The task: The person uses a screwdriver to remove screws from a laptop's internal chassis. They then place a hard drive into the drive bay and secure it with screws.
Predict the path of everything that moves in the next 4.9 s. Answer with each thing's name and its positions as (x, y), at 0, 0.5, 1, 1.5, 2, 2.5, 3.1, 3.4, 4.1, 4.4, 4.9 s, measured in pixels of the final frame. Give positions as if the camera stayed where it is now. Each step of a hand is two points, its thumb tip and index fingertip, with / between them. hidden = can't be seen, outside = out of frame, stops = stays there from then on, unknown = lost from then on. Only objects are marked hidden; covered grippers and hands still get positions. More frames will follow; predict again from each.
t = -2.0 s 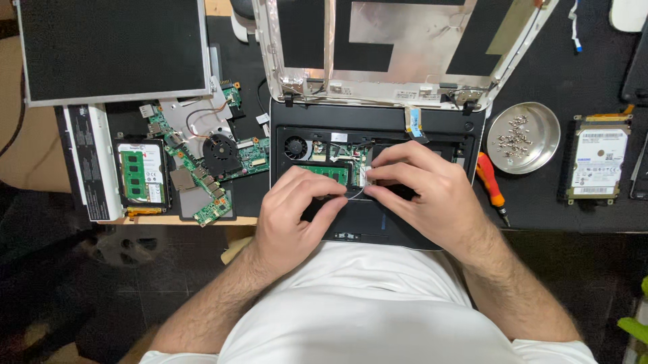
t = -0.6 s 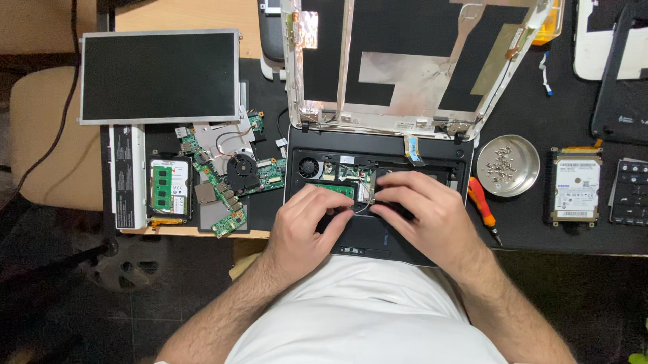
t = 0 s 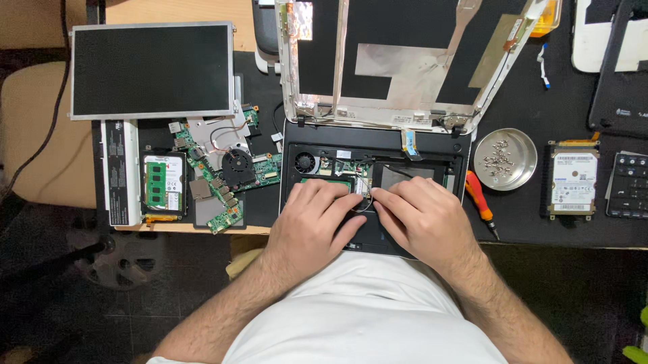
red and orange screwdriver: (480, 201) (480, 201) (478, 197) (479, 210) (554, 196) (540, 179) (513, 197) (427, 186) (414, 184) (416, 183) (417, 175)
small silver screw: hidden hidden hidden hidden hidden hidden (442, 195) (376, 197) hidden hidden hidden
left hand: (363, 214)/(359, 198) (370, 223)/(364, 192) (376, 226)/(366, 193) (381, 227)/(375, 192) (377, 224)/(374, 192) (377, 222)/(373, 191) (377, 219)/(372, 191) (376, 219)/(370, 191) (371, 218)/(364, 192) stops
right hand: (378, 201)/(375, 197) (382, 199)/(381, 202) (477, 212)/(488, 212) (487, 227)/(489, 205) (518, 189)/(539, 186) (510, 170)/(543, 174) (485, 195)/(518, 191) (399, 193)/(428, 173) (387, 194)/(412, 173) (387, 193)/(414, 173) (391, 186)/(416, 166)

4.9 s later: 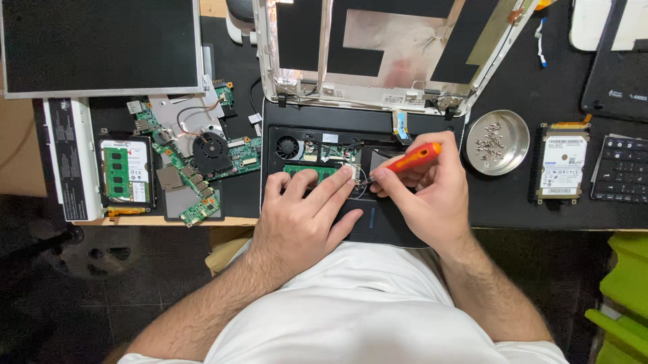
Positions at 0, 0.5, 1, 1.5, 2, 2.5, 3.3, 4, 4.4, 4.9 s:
red and orange screwdriver: (408, 162) (405, 157) (402, 177) (370, 181) (368, 184) (369, 184) (364, 189) (368, 192) (364, 191) (358, 190)
right hand: (380, 174)/(407, 152) (378, 170)/(404, 146) (371, 181)/(399, 166) (366, 187)/(361, 161) (361, 186)/(361, 167) (362, 189)/(366, 175) (369, 186)/(375, 180) (373, 193)/(402, 201) (398, 190)/(386, 199) (349, 194)/(376, 186)

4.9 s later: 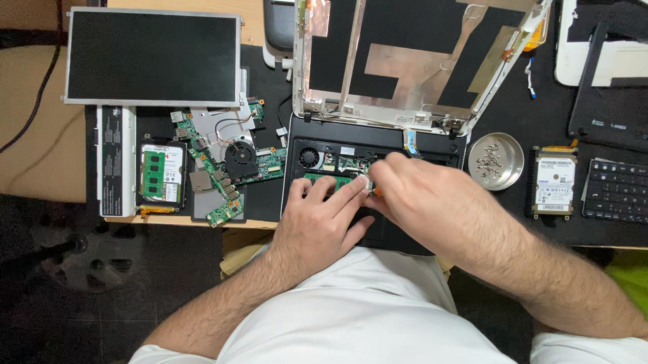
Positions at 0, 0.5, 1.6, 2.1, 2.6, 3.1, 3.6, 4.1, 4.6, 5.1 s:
red and orange screwdriver: (373, 194) hidden (380, 193) (383, 193) (379, 195) (396, 201) (413, 208) (430, 215) (483, 224) (460, 216)
left hand: (371, 216)/(363, 195) (371, 215)/(367, 191) (371, 218)/(364, 189) (370, 217)/(365, 190) (371, 216)/(365, 191) (368, 214)/(362, 187) (368, 215)/(360, 189) (365, 212)/(366, 199) (369, 206)/(367, 204) (364, 204)/(361, 206)
right hand: (365, 198)/(390, 191) (405, 197)/(390, 201) (376, 194)/(416, 193) (384, 199)/(407, 188) (380, 194)/(407, 201) (377, 198)/(401, 202) (380, 195)/(402, 202) (424, 216)/(427, 208) (478, 216)/(496, 228) (457, 225)/(462, 210)

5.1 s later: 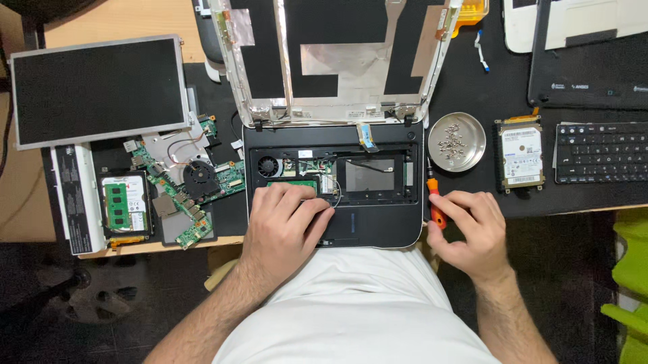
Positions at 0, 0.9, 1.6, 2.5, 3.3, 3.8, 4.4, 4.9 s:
red and orange screwdriver: (435, 202) (430, 174) stops
hard drive with white label in caddy: (521, 155) (522, 153) (409, 198) (374, 176) (384, 181) (380, 180) (371, 175) (374, 174)
left hand: (328, 206)/(325, 209) (336, 211)/(316, 216) (328, 204)/(318, 210) (329, 206)/(318, 205) (348, 200)/(322, 161) (339, 191)/(324, 160) (327, 186)/(319, 162) (337, 202)/(327, 202)
right hand: (430, 212)/(432, 197) (495, 163)/(524, 147) (402, 223)/(405, 191) (374, 197)/(370, 188) (387, 206)/(391, 202) (383, 204)/(387, 203) (373, 196)/(373, 193) (374, 193)/(373, 191)

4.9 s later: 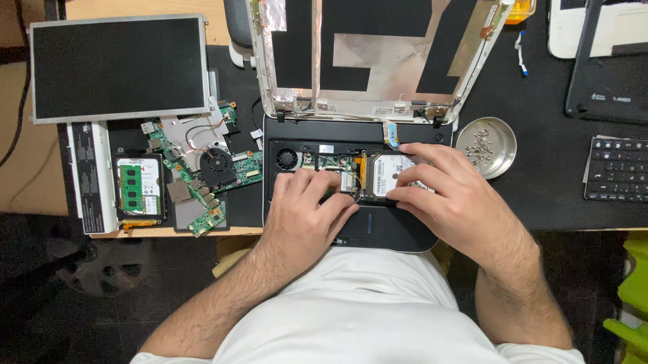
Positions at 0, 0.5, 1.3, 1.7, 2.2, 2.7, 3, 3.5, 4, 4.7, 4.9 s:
left hand: (356, 202)/(346, 202) (339, 204)/(332, 206) (341, 205)/(332, 207) (344, 206)/(335, 207) (343, 206)/(334, 210) (342, 205)/(333, 208) (343, 207)/(335, 208) (346, 206)/(336, 208) (351, 207)/(349, 193) (383, 225)/(379, 184) (383, 227)/(379, 183)
right hand: (396, 196)/(395, 194) (407, 202)/(396, 184) (402, 197)/(390, 184) (396, 196)/(391, 183) (413, 198)/(412, 181) (419, 206)/(415, 186) (410, 213)/(415, 190) (428, 201)/(438, 199) (431, 173)/(420, 166) (434, 171)/(440, 185) (434, 170)/(442, 185)

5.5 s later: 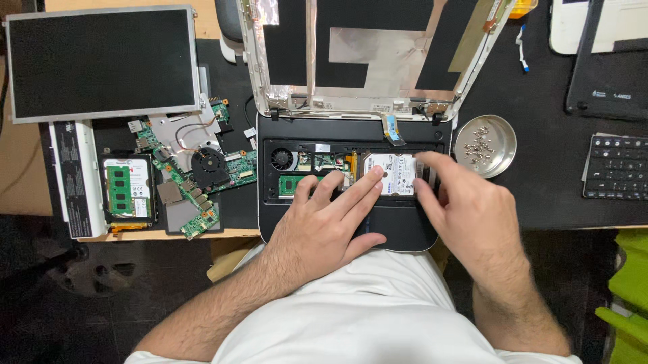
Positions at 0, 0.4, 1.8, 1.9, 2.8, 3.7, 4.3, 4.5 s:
red and orange screwdriver: (459, 182) (459, 182) (505, 213) (512, 210) (617, 156) (611, 141) (551, 196) (507, 195)
small silver screw: hidden hidden hidden hidden hidden (514, 141) (431, 196) (417, 195)
left hand: (385, 239)/(379, 183) (343, 195)/(332, 195) (336, 207)/(341, 207) (340, 210)/(344, 206) (404, 245)/(402, 201) (434, 239)/(427, 180) (432, 207)/(432, 182) (428, 198)/(432, 190)
right hand: (422, 182)/(422, 159) (439, 198)/(441, 183) (542, 213)/(520, 191) (489, 194)/(519, 192) (554, 146)/(561, 141) (549, 129)/(572, 130) (511, 197)/(518, 184) (481, 194)/(488, 181)

